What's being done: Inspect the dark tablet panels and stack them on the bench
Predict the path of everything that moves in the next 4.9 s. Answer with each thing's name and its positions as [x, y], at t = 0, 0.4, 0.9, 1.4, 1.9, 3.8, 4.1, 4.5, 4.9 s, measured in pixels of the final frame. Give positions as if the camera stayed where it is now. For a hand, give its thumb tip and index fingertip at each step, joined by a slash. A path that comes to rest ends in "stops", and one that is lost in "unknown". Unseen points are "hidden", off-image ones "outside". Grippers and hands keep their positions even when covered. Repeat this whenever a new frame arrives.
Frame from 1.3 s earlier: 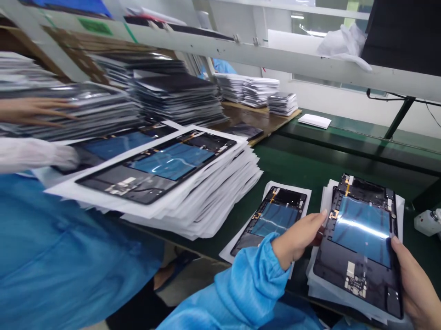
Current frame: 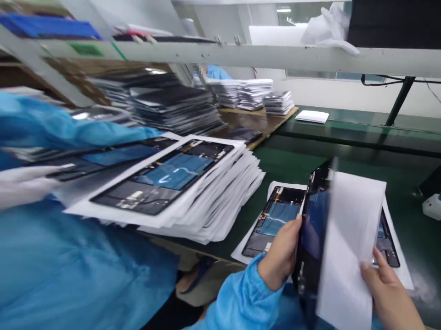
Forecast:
dark tablet panel with blue film: [314, 238] [296, 230] [280, 223] [280, 220] [280, 220] [280, 220] [280, 220] hidden hidden
dark tablet panel with blue film: [386, 234] [386, 234] [386, 234] [386, 234] [354, 221] [316, 258] [317, 257] [296, 237] [277, 219]
white foam separator sheet: [350, 247] [314, 249] [247, 243] [247, 243] [247, 243] [247, 243] [247, 243] hidden hidden
white foam separator sheet: hidden [328, 231] [328, 231] [328, 231] [328, 231] [351, 270] [350, 272] [295, 257] [237, 242]
right hand: [365, 255]/[369, 249] [346, 262]/[347, 254] [383, 254]/[379, 252] [382, 224]/[381, 232] [381, 223]/[374, 229] [352, 255]/[348, 253] [345, 256]/[340, 254] [370, 245]/[367, 244] [380, 228]/[382, 228]

